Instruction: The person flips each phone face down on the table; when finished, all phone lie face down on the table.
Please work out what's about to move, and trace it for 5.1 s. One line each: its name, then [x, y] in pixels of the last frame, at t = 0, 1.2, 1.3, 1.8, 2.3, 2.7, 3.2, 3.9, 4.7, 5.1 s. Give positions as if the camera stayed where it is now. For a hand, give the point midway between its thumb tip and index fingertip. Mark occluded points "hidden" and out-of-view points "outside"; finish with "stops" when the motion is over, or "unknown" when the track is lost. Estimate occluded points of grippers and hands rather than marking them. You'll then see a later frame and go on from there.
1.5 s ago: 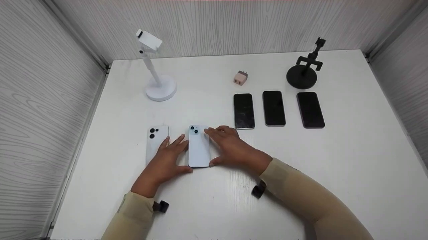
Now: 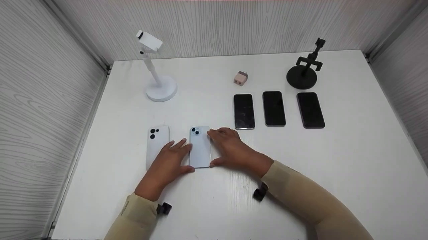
mint green phone: [244, 111] [244, 111] [244, 111] [245, 117] [245, 126] [246, 131] [247, 137] [249, 142] [250, 146] [250, 146]
left hand: [190, 154] [191, 156] [191, 156] [190, 155] [192, 155] [208, 148] [231, 149] [239, 151] stops
right hand: [206, 144] [237, 100] [238, 99] [238, 104] [238, 114] [239, 119] [240, 125] [242, 130] [245, 132] [256, 129]

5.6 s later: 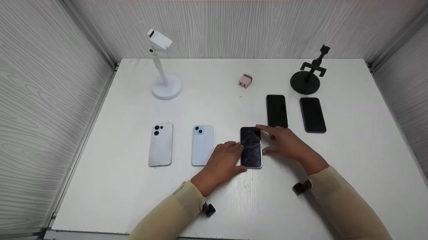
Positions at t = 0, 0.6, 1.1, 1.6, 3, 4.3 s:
right hand: [256, 136] [258, 134] [260, 138] [260, 135] [250, 144] [254, 156]

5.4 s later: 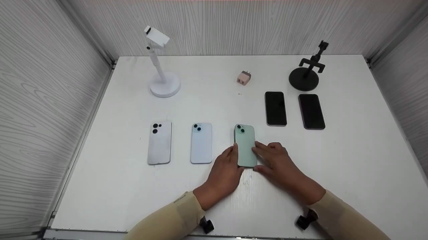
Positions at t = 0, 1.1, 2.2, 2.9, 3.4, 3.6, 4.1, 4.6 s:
white dual-camera phone: [276, 108] [276, 108] [276, 108] [276, 109] [276, 110] [277, 113] [280, 125] [282, 136]
right hand: [250, 154] [250, 154] [263, 129] [272, 94] [269, 97] [270, 100] [271, 111] [273, 121]

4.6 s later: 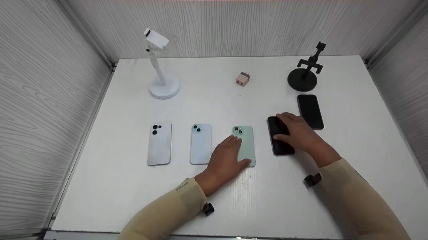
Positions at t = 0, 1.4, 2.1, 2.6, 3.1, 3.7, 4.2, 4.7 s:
white dual-camera phone: [281, 136] [283, 148] stops
left hand: [242, 146] [270, 151] [272, 154] [273, 156] [273, 156] [272, 157] [271, 156] [275, 156]
right hand: [272, 122] [280, 135] [284, 136] [289, 136] stops

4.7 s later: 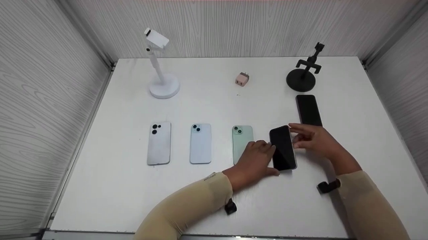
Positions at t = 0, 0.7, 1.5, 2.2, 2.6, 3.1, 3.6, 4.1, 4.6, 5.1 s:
left hand: [274, 156] [284, 156] [285, 150] [280, 153] [278, 154] [277, 154] [277, 158] [277, 159] stops
right hand: [288, 132] [291, 137] [286, 142] [286, 144] [287, 145] [290, 147] [292, 148] [292, 149] [293, 139] [308, 114]

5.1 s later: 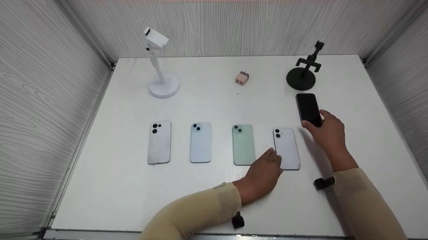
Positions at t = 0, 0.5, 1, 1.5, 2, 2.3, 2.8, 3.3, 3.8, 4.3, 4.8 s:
dark phone with red edges: [309, 110] [309, 110] [310, 111] [314, 116] [319, 121] [324, 124] [331, 131] [334, 135] [337, 139] [340, 143] [340, 146]
left hand: [277, 160] [278, 160] [280, 154] [292, 158] [308, 166] [309, 165] [314, 162] [317, 161] [322, 163] [323, 163] [327, 160]
right hand: [308, 112] [306, 112] [309, 113] [315, 119] [320, 124] [325, 127] [333, 132] [338, 136] [340, 141] [342, 147] [342, 150]

